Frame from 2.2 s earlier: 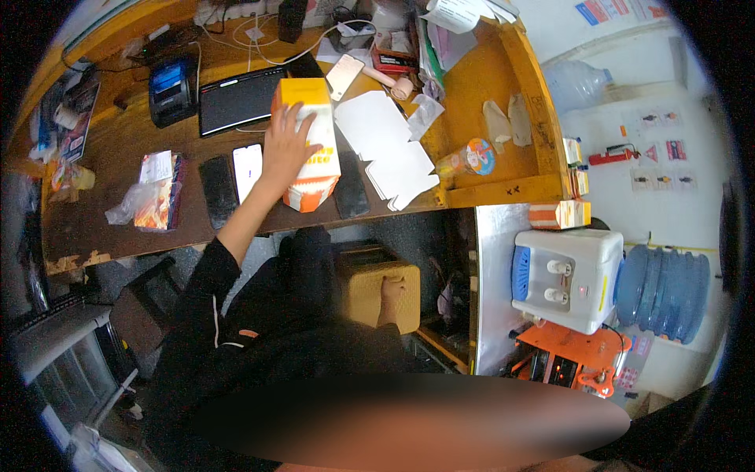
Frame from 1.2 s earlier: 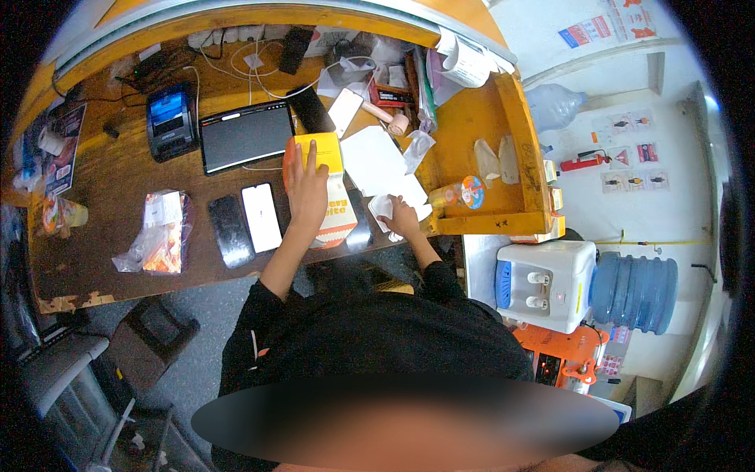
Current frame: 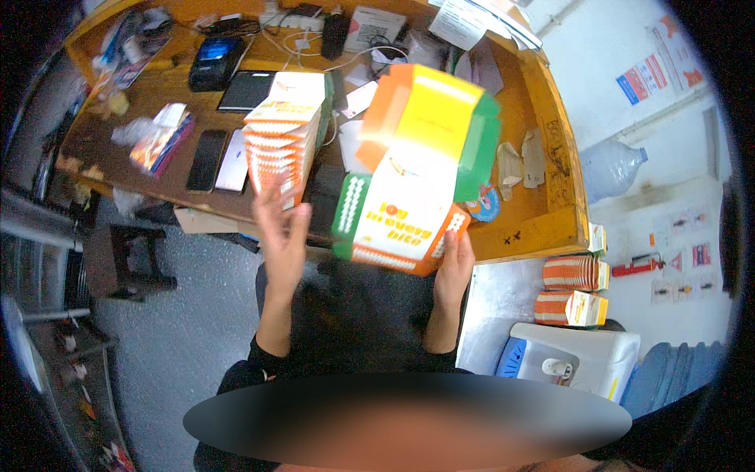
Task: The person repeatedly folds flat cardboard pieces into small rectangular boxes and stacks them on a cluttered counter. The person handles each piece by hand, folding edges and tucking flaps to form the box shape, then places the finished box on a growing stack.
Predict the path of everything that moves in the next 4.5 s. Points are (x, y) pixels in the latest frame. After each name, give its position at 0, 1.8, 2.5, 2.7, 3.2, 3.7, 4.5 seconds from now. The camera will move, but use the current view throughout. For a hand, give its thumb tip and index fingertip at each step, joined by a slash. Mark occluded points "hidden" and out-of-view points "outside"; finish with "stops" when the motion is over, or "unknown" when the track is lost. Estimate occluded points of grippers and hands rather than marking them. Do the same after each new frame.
printed cardboard food box: (415, 168) (254, 313) (229, 319) (253, 274) (267, 286) (264, 313) (249, 321)
left hand: (303, 206)/(275, 178) (289, 294)/(283, 286) (262, 292)/(244, 282) (279, 295)/(255, 284) (246, 290)/(240, 282) (270, 297)/(267, 286) (269, 300)/(270, 296)
right hand: (452, 231)/(441, 217) (311, 293)/(305, 288) (292, 309)/(275, 300) (271, 317)/(262, 287) (282, 300)/(272, 289) (279, 279)/(279, 277) (276, 292)/(276, 289)

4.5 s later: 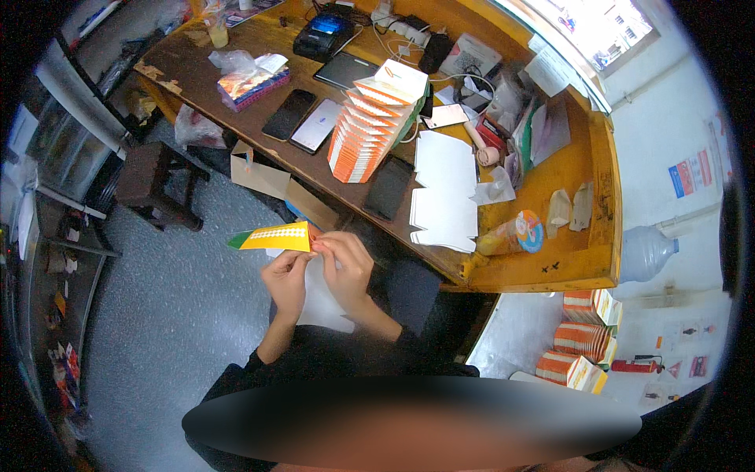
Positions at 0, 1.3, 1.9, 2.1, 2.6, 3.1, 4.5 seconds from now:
printed cardboard food box: (289, 254) (260, 251) (294, 266) (291, 266) (289, 263) (279, 256) (261, 262)
left hand: (306, 253)/(309, 250) (320, 280)/(315, 264) (305, 279)/(308, 276) (302, 272)/(305, 271) (296, 271)/(299, 270) (293, 266)/(294, 260) (292, 258)/(286, 247)
right hand: (320, 245)/(322, 241) (310, 258)/(313, 264) (322, 277)/(319, 277) (317, 273)/(314, 273) (311, 274)/(307, 271) (310, 274)/(304, 268) (328, 245)/(322, 240)

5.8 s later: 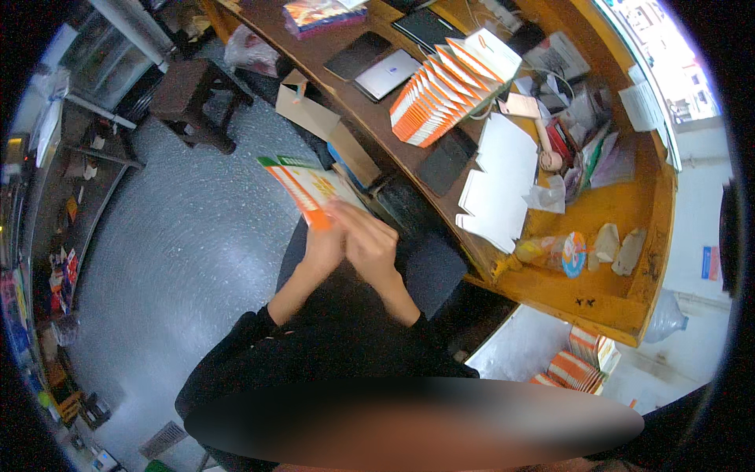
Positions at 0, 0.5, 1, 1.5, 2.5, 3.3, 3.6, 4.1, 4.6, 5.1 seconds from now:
printed cardboard food box: (313, 192) (332, 194) (339, 231) (312, 215) (301, 189) (343, 182) (321, 192) (289, 235) (279, 238) (284, 228)
left hand: (346, 217)/(346, 200) (323, 202)/(314, 189) (334, 210)/(332, 207) (336, 215)/(339, 209) (338, 218)/(327, 203) (332, 245)/(339, 238) (353, 252)/(351, 229) (325, 244)/(325, 244) (315, 231)/(319, 227) (312, 232)/(313, 222)
right hand: (339, 227)/(333, 205) (368, 202)/(362, 189) (366, 199)/(369, 194) (353, 209)/(354, 200) (343, 216)/(340, 207) (389, 186)/(382, 194) (355, 212)/(360, 215) (341, 238)/(336, 239) (331, 239)/(331, 237) (328, 236)/(328, 235)

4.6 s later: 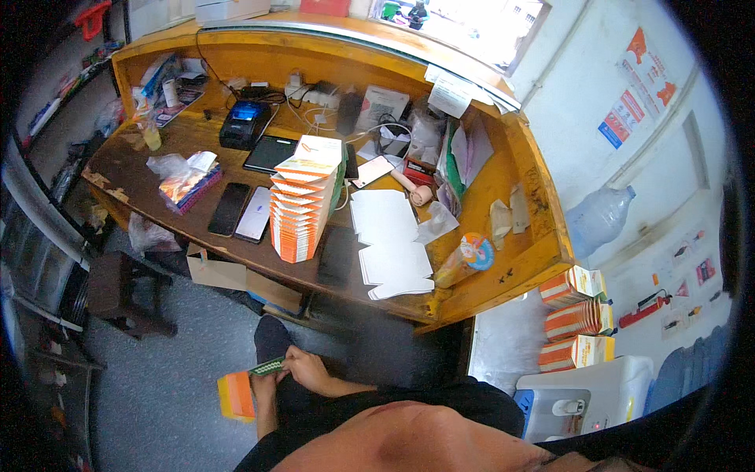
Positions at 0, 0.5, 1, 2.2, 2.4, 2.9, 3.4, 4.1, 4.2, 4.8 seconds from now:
printed cardboard food box: (248, 387) (248, 378) (243, 377) (245, 351) (265, 340) (301, 359) (324, 353) (288, 333) (273, 299) (364, 154)
left hand: (274, 368)/(275, 363) (272, 370)/(269, 362) (279, 368)/(277, 362) (281, 359)/(277, 350) (265, 353)/(264, 346) (260, 346)/(252, 330) (284, 313)/(286, 309) (282, 326)/(287, 310) (265, 325)/(267, 310) (332, 167)/(324, 147)
right hand: (288, 367)/(287, 366) (285, 367)/(285, 366) (283, 365)/(284, 364) (289, 363)/(283, 358) (295, 346)/(296, 319) (307, 340)/(298, 310) (327, 339)/(331, 331) (303, 344)/(295, 320) (297, 355)/(281, 326) (353, 189)/(396, 128)

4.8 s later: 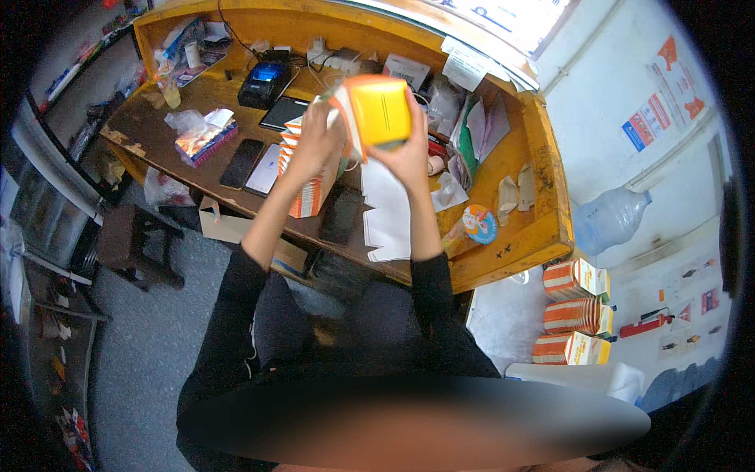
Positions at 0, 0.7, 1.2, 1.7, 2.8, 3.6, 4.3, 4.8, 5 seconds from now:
printed cardboard food box: (372, 114) (322, 139) (318, 148) (323, 155) (316, 150) (312, 106) stops
printed cardboard food box: (387, 212) (387, 212) (387, 212) (387, 212) (397, 207) (396, 212) (395, 211) (341, 234) (330, 239)
stack of folded orange-and-white boxes: (307, 168) (315, 178) (314, 177) (326, 171) (317, 171) (308, 161) (308, 154) stops
left hand: (341, 126)/(336, 108) (315, 171)/(313, 158) (289, 184)/(288, 174) (303, 154)/(287, 153) (328, 168)/(293, 149) (320, 167)/(317, 149) (354, 224)/(345, 199) (355, 291)/(355, 274) (343, 300)/(343, 281)
right hand: (358, 148)/(406, 92) (345, 131)/(339, 100) (328, 153)/(333, 117) (330, 151)/(336, 117) (369, 225)/(394, 212) (378, 222)/(379, 224) (448, 251)/(445, 250) (359, 281)/(364, 253) (364, 271)/(359, 257)

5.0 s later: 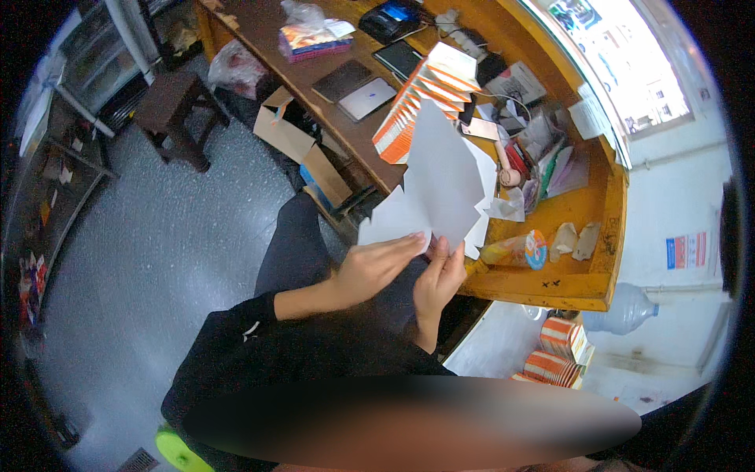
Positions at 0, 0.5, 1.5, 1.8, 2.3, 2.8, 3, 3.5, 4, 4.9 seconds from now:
printed cardboard food box: (427, 195) (319, 194) (315, 193) (326, 184) (324, 213) (332, 215) (330, 221) (317, 209) (286, 165) (290, 219)
left hand: (407, 257)/(417, 240) (345, 214)/(344, 203) (337, 200)/(331, 183) (357, 212)/(343, 175) (321, 183)/(317, 182) (312, 191)/(314, 185) (322, 197)/(320, 191) (328, 208)/(330, 202) (335, 221)/(341, 215) (331, 259)/(324, 252)
right hand: (442, 240)/(440, 224) (369, 213)/(362, 196) (343, 212)/(335, 197) (355, 196)/(358, 168) (357, 200)/(346, 182) (358, 199)/(354, 190) (358, 195)/(357, 187) (345, 205)/(344, 197) (397, 180)/(383, 165) (330, 236)/(332, 242)

